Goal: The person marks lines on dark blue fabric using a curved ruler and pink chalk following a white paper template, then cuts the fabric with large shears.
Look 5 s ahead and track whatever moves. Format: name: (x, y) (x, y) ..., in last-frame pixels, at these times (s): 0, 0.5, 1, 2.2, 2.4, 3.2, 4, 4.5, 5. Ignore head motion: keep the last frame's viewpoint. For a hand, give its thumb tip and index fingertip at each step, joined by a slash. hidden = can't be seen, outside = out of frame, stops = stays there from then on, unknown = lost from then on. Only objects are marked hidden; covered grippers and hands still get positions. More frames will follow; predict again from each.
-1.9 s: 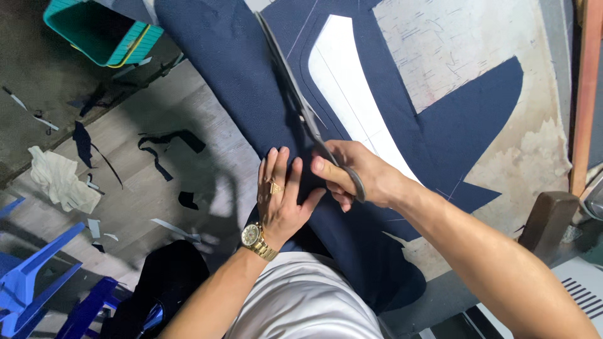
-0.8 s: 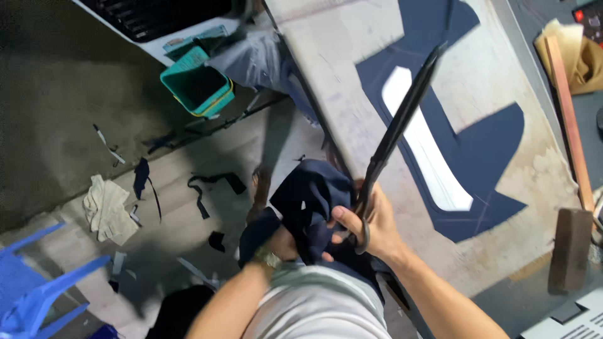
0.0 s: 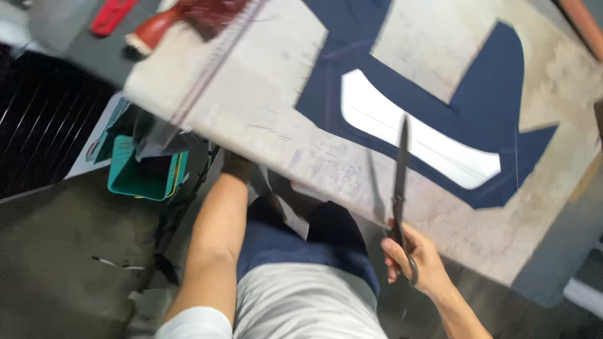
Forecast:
large tailor's shears: (399, 200) (360, 221) (334, 193) (323, 186) (326, 180) (325, 152) (329, 134) (295, 148) (269, 91)
left hand: (257, 141)/(264, 138) (291, 160)/(287, 174) (298, 102)/(307, 74) (297, 102)/(307, 75) (296, 98)/(307, 74) (300, 98)/(309, 73) (301, 100)/(309, 72) outside (313, 19)/(333, 4)
right hand: (382, 245)/(380, 230) (371, 258)/(361, 269) (333, 233)/(331, 241) (311, 227)/(312, 228) (320, 218)/(313, 221) (314, 187)/(310, 189) (315, 169)/(317, 176) (272, 175)/(264, 183) (221, 83)/(225, 98)

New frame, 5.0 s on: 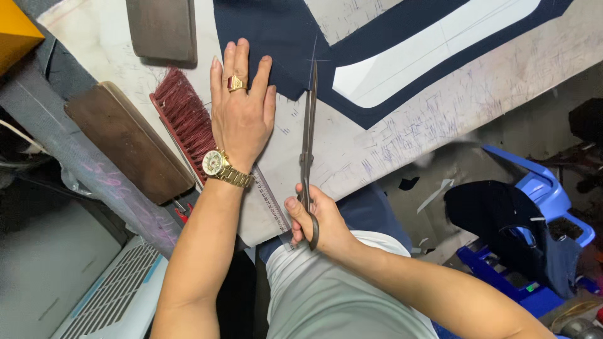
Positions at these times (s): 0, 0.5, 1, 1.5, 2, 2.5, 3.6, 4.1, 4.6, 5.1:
large tailor's shears: (306, 158) (302, 149) (301, 151) (304, 129) (541, 105) (565, 121) (530, 100) (522, 99) (531, 92) (537, 74)
rounded navy fabric offcut: (264, 42) (265, 44) (263, 40) (263, 35) (355, 92) hidden hidden hidden hidden hidden
left hand: (272, 86)/(268, 58) (272, 86)/(270, 58) (272, 86)/(270, 59) (271, 87)/(269, 59) (382, 139)/(390, 134) (504, 76)/(531, 55) (491, 76)/(518, 43) stops
right hand: (287, 200)/(292, 194) (281, 186)/(288, 186) (280, 187)/(287, 188) (283, 166)/(289, 168) (506, 138)/(489, 144) (570, 148)/(538, 170) (530, 133)/(508, 138) (521, 133)/(499, 138) (529, 127)/(508, 131) (524, 109)/(507, 119)

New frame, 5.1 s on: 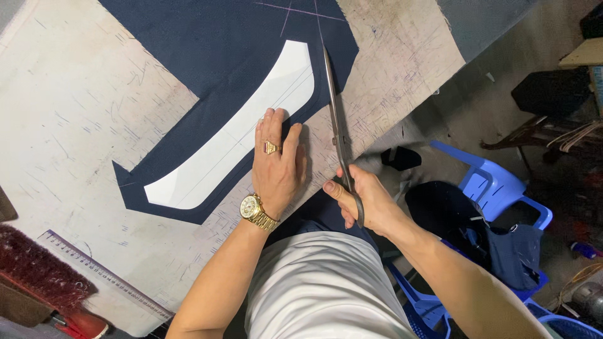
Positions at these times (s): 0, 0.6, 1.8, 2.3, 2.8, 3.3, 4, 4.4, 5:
large tailor's shears: (339, 141) (334, 114) (397, 33) (387, 28) (384, 29) (370, 22) outside outside outside
left hand: (299, 149)/(299, 125) (300, 146)/(299, 124) (321, 89)/(316, 75) (317, 82)/(314, 72) (317, 82)/(313, 71) (317, 81)/(313, 71) (330, 60)/(318, 47) (531, 51)/(526, 22) (306, 66)/(298, 49)
right hand: (325, 182)/(333, 181) (320, 154)/(327, 156) (439, 64)/(432, 65) (433, 58)/(418, 49) (430, 60)/(419, 50) (415, 57)/(407, 48) outside/(466, 14) outside outside

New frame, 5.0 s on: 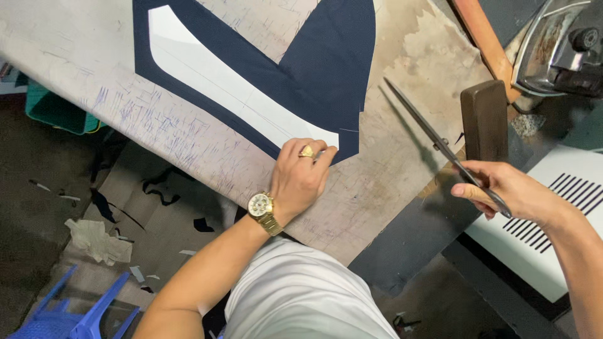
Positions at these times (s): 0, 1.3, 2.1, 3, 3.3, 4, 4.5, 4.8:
large tailor's shears: (443, 147) (423, 142) (423, 146) (412, 149) (410, 149) (393, 148) (388, 148) (381, 147)
left hand: (321, 155)/(333, 147) (319, 154)/(326, 145) (317, 155)/(326, 146) (319, 156)/(325, 147) (287, 136)/(288, 132) (279, 128)/(281, 125) stops
right hand: (450, 193)/(450, 192) (466, 183)/(446, 162) (463, 185)/(450, 171) (442, 189)/(437, 170) (441, 191)/(443, 178) (420, 192)/(416, 173) (417, 194)/(411, 174) (404, 193)/(401, 175)

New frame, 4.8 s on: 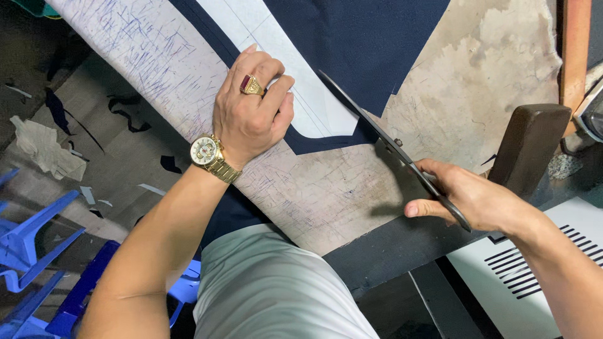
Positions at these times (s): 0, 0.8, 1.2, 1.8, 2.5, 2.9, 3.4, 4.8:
large tailor's shears: (395, 148) (385, 142) (384, 143) (371, 128) (364, 123) (358, 119) (361, 119) (343, 102)
navy fabric with white collar template: (254, 32) (256, 29) (255, 29) (253, 26) (250, 24) (251, 25) (248, 22) (236, 20)
left hand: (286, 85)/(289, 80) (286, 81)/(289, 79) (286, 83)/(289, 79) (285, 81)/(287, 79) (285, 76)/(287, 75) (285, 76)/(286, 75) (273, 70)/(278, 64) outside
right hand: (405, 209)/(405, 185) (390, 204)/(392, 182) (390, 201)/(401, 192) (373, 194)/(381, 176) (366, 192)/(380, 174) (354, 188)/(382, 176) (363, 190)/(379, 177) (338, 166)/(362, 162)

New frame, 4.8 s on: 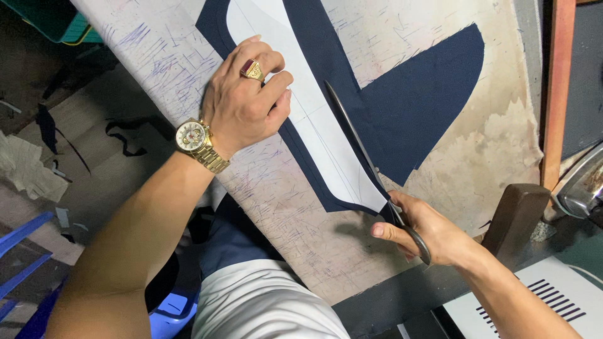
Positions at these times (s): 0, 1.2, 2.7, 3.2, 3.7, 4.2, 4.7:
large tailor's shears: (374, 173) (359, 154) (344, 137) (334, 125) (324, 116) (315, 113) (307, 101)
navy fabric with white collar template: (307, 113) (305, 108) (286, 98) (280, 93) (273, 87) (266, 78) (257, 70)
left hand: (288, 81)/(285, 80) (285, 75)/(282, 77) outside outside outside outside outside
right hand: (370, 230)/(387, 225) (353, 216)/(374, 207) (334, 199)/(352, 192) (312, 183)/(338, 182) (300, 177)/(329, 176) (290, 170)/(318, 173) (277, 154)/(308, 162)

